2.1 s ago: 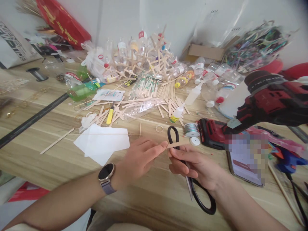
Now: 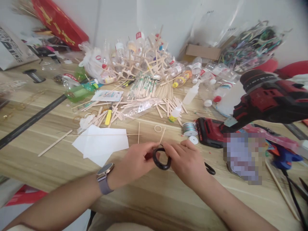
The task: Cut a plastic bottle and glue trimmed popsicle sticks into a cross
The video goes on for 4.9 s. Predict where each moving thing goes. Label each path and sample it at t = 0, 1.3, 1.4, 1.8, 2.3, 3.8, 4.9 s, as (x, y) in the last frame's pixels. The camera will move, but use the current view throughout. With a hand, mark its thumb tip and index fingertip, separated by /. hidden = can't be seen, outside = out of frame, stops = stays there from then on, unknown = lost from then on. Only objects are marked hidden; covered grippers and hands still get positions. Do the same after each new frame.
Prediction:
black-handled scissors: (179, 160) (182, 156) (180, 160) (179, 160) (182, 166) (178, 155) (178, 161)
flat popsicle stick: (161, 140) (162, 139) (162, 141) (161, 140) (162, 149) (159, 146) (160, 147)
left hand: (157, 155)/(162, 151) (156, 153)/(162, 147) (156, 153)/(162, 145) (158, 153)/(163, 149) (155, 149)/(163, 144) (160, 149)/(158, 156) (159, 150)/(157, 156)
right hand: (171, 148)/(163, 150) (167, 147)/(164, 153) (163, 146)/(165, 155) (170, 148)/(163, 150) (161, 146)/(164, 152) (162, 150)/(164, 159) (159, 150)/(164, 157)

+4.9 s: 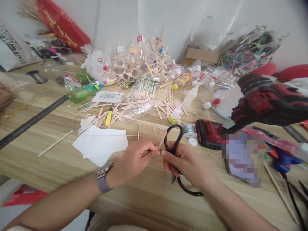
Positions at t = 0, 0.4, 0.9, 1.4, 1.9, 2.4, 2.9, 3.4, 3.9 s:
black-handled scissors: (177, 162) (177, 160) (177, 162) (177, 154) (177, 159) (178, 162) (177, 160) (178, 162) (182, 173)
left hand: (159, 151)/(156, 157) (160, 149)/(155, 155) (160, 149)/(155, 155) (158, 150)/(155, 156) (158, 152)/(156, 159) (157, 152)/(156, 158) (159, 150)/(155, 157) (161, 149)/(155, 154) (157, 147)/(155, 149)
right hand: (159, 151)/(163, 158) (165, 151)/(162, 158) (166, 152)/(163, 158) (161, 151)/(163, 160) (161, 153)/(162, 159) (160, 152)/(163, 159) (159, 151)/(163, 158) (168, 152)/(161, 155) (162, 149)/(170, 164)

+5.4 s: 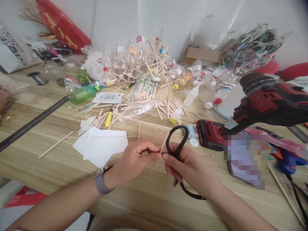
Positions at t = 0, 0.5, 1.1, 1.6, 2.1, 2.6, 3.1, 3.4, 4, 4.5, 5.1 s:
black-handled scissors: (179, 164) (178, 158) (178, 164) (178, 166) (179, 164) (181, 176) (177, 157) (181, 178) (180, 165) (178, 167) (180, 164)
flat popsicle stick: (160, 151) (160, 149) (161, 149) (159, 146) (159, 150) (162, 149) (160, 148) (160, 139) (160, 139) (164, 143) (165, 143)
left hand: (162, 156)/(159, 157) (162, 154)/(158, 157) (160, 153)/(158, 157) (163, 152)/(157, 156) (161, 152)/(157, 157) (158, 153)/(161, 158) (160, 152)/(157, 156) (157, 147)/(157, 150) (154, 141)/(152, 150) (159, 145)/(159, 150) (163, 151)/(161, 153)
right hand: (162, 154)/(166, 165) (162, 152)/(165, 164) (160, 152)/(163, 159) (167, 153)/(161, 157) (166, 153)/(163, 159) (160, 152)/(163, 160) (162, 153)/(165, 162) (161, 151)/(167, 161) (170, 151)/(164, 155) (171, 151)/(165, 154) (169, 151)/(165, 157)

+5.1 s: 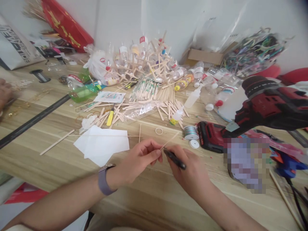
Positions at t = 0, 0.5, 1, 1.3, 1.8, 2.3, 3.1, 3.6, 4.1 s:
black-handled scissors: (182, 165) (181, 170) (179, 161) (185, 166) (175, 155) (181, 156) stops
flat popsicle stick: (166, 144) (166, 144) (158, 131) (161, 141) (163, 152) (164, 143) (175, 157) (175, 162) (175, 168)
thin skewer with popsicle stick crosspiece: (123, 135) (123, 135) (123, 135) (123, 135) (123, 135) (122, 135) (142, 163) (145, 164) (144, 165)
left hand: (164, 151)/(163, 153) (166, 155)/(164, 153) (153, 139)/(156, 138) (158, 142)/(153, 150) (157, 155)/(163, 153) (133, 134)/(135, 137) (164, 163)/(168, 171) (162, 166)/(172, 177) (160, 170)/(177, 181)
right hand: (170, 152)/(166, 157) (172, 152)/(166, 155) (169, 163)/(173, 170) (172, 162)/(174, 167) (171, 152)/(169, 156) (170, 147)/(169, 157) (177, 161)/(173, 173) (178, 166)/(174, 179) (175, 170)/(172, 187)

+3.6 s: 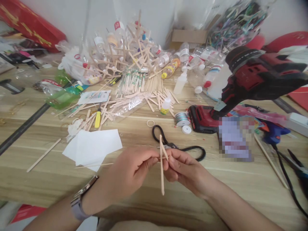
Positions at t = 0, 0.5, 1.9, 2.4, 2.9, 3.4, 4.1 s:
black-handled scissors: (175, 146) (175, 146) (175, 146) (174, 146) (177, 148) (186, 156) (171, 175)
flat popsicle stick: (165, 153) (166, 159) (169, 144) (150, 143) (147, 129) (152, 141) (158, 146)
thin skewer with popsicle stick crosspiece: (133, 161) (133, 163) (120, 136) stops
left hand: (154, 159)/(164, 168) (152, 163)/(169, 170) (139, 134)/(144, 135) (151, 141)/(153, 148) (142, 133)/(145, 142) (153, 144)/(148, 152) (158, 147)/(149, 163)
right hand: (168, 157)/(166, 169) (165, 161)/(165, 177) (169, 149)/(165, 153) (164, 149)/(167, 148) (170, 151)/(174, 149) (174, 155)/(171, 157) (173, 160)/(167, 159)

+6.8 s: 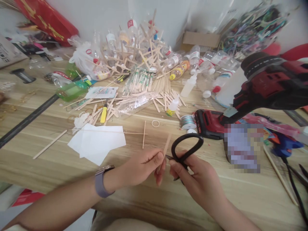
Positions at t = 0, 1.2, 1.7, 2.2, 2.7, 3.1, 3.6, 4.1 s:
black-handled scissors: (184, 160) (181, 166) (183, 161) (182, 173) (183, 162) (191, 158) (184, 169) (179, 173)
flat popsicle stick: (164, 154) (164, 164) (166, 164) (161, 157) (162, 156) (156, 146) (161, 148) (162, 148)
left hand: (167, 152)/(163, 171) (160, 162)/(167, 163) (156, 156)/(165, 159) (167, 152)/(159, 160) (166, 156)/(163, 161) (161, 146)/(157, 148) (163, 154)/(161, 152) (166, 156)/(160, 156)
right hand: (173, 159)/(175, 170) (167, 161)/(171, 169) (170, 161)/(174, 172) (178, 161)/(169, 162) (173, 158)/(167, 159) (176, 155)/(170, 155) (177, 158)/(170, 160) (179, 160)/(172, 157)

